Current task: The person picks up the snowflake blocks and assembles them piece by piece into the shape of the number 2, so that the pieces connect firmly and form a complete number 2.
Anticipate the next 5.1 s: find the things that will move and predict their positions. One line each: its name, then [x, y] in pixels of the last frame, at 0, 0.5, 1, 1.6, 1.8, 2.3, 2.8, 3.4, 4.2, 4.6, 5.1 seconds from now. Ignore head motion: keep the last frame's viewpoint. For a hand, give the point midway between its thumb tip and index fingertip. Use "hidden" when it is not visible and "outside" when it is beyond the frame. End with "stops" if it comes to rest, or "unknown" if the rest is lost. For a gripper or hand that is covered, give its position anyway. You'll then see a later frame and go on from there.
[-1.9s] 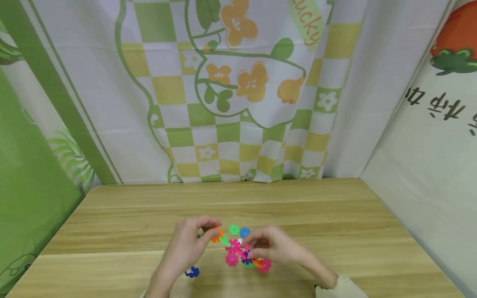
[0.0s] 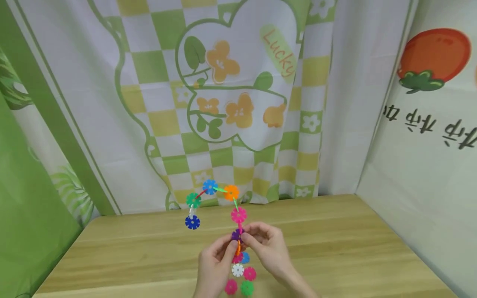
multicolored snowflake block assembly: [238, 215] [241, 217] [245, 215] [247, 219] [240, 213] [234, 210] [232, 208] [229, 206] [228, 205] [231, 210] [237, 215]
pink snowflake block: [250, 273] [250, 273] [250, 273] [250, 273] [250, 273] [249, 272] [249, 272] [252, 277] [228, 242] [225, 246] [225, 248]
green snowflake block: [247, 288] [247, 288] [247, 288] [247, 288] [247, 288] [247, 288] [255, 286] [261, 290] stops
left hand: [242, 236] [241, 236] [243, 235] [241, 234] [236, 231] [230, 230] [229, 229] [227, 228] [225, 227] [225, 230] [229, 233]
right hand: [245, 233] [243, 235] [244, 235] [244, 235] [250, 240] [254, 271] [252, 271] [253, 277] [233, 242] [229, 246] [227, 248]

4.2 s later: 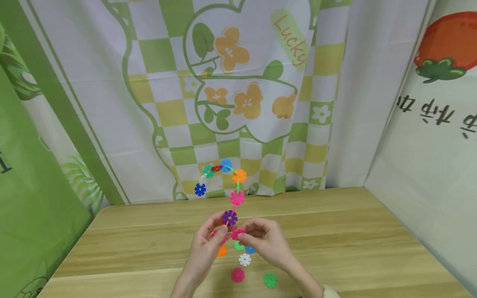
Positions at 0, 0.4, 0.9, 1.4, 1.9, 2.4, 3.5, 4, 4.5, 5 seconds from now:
multicolored snowflake block assembly: [237, 198] [240, 203] [246, 208] [249, 208] [246, 204] [245, 204] [246, 203] [247, 204] [248, 204] [252, 207]
green snowflake block: [271, 281] [271, 281] [271, 281] [271, 281] [271, 281] [271, 281] [270, 276] [262, 261] [251, 242] [249, 234]
left hand: [234, 219] [234, 222] [237, 225] [239, 224] [240, 225] [238, 224] [237, 225] [238, 226] stops
right hand: [242, 234] [238, 238] [236, 240] [234, 241] [237, 236] [241, 234] [272, 275] [266, 256] [256, 240] [254, 232]

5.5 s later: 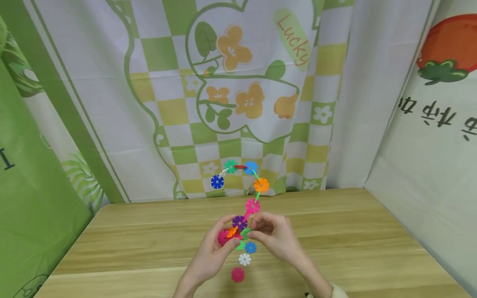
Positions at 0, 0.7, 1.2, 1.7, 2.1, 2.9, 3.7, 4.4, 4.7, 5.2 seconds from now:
multicolored snowflake block assembly: [253, 206] [248, 201] [244, 199] [241, 197] [240, 198] [242, 199] [234, 197] [242, 202] [241, 200] [238, 198]
pink snowflake block: [239, 236] [235, 235] [232, 233] [229, 231] [228, 231] [231, 233] [223, 230] [228, 233] stops
green snowflake block: [247, 233] [244, 231] [243, 230] [239, 229] [238, 228] [240, 231] [232, 227] [239, 232] [239, 230] [238, 228]
light blue snowflake block: [250, 248] [250, 248] [250, 248] [250, 248] [248, 247] [251, 243] [252, 226] [250, 231] stops
left hand: [243, 226] [243, 224] [240, 223] [237, 221] [236, 221] [238, 222] [232, 219] [236, 223] stops
right hand: [252, 231] [250, 230] [254, 222] [253, 236] [251, 246] [255, 239] [256, 226] [254, 230] [253, 230] [251, 227]

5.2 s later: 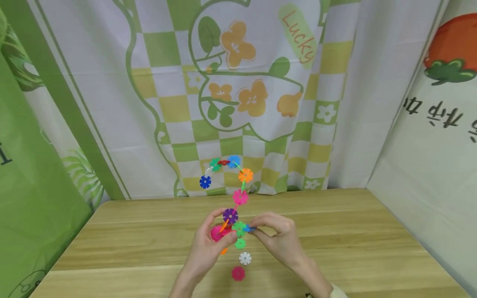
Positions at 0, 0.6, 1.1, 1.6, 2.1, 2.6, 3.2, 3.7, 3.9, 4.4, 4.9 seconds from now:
multicolored snowflake block assembly: [240, 197] [236, 194] [237, 195] [237, 195] [236, 195] [233, 193] [236, 196] [236, 196] [239, 197] [235, 194] [229, 197]
white snowflake block: [245, 258] [245, 258] [243, 259] [244, 257] [249, 244] [260, 219] [258, 223] [258, 219] [259, 219] [258, 220] [254, 224]
right hand: [253, 227] [253, 231] [247, 249] [248, 257] [253, 239] [265, 217] [262, 222] [262, 218] [261, 218] [261, 219] [257, 224]

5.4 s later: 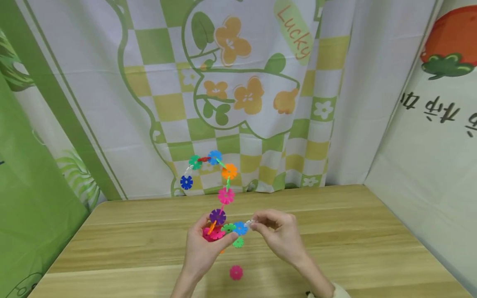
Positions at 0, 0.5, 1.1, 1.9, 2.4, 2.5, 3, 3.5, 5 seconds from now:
multicolored snowflake block assembly: [226, 196] [221, 195] [230, 196] [227, 195] [215, 190] [214, 190] [213, 189] [214, 189] [217, 191]
light blue snowflake block: [241, 228] [239, 226] [244, 224] [246, 224] [239, 220] [238, 219] [236, 219] stops
green snowflake block: [238, 243] [238, 243] [238, 243] [238, 243] [238, 243] [238, 243] [238, 243] [236, 241] [252, 220]
left hand: [235, 225] [234, 223] [237, 225] [237, 225] [229, 219] stops
right hand: [253, 222] [253, 220] [255, 217] [257, 218] [260, 207] [260, 208] [241, 230] [239, 241] [256, 219]

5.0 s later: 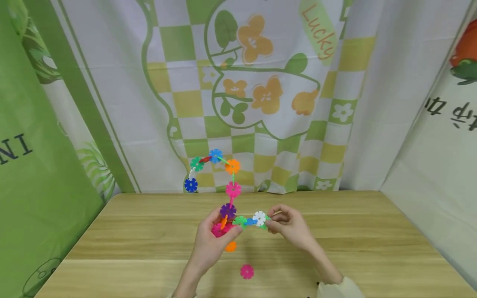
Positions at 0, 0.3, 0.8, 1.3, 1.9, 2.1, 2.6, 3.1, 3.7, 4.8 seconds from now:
multicolored snowflake block assembly: [233, 190] [234, 190] [229, 189] [229, 189] [232, 194] [235, 196] [236, 197] [236, 198] [239, 198] [231, 196]
green snowflake block: [266, 220] [273, 217] [275, 215] [273, 216] [271, 220] [273, 221] [270, 222] [270, 221] [272, 221] [269, 224]
right hand: [270, 220] [276, 214] [277, 214] [276, 217] [273, 220] [273, 221] [275, 221] [274, 221] [275, 220] [272, 223]

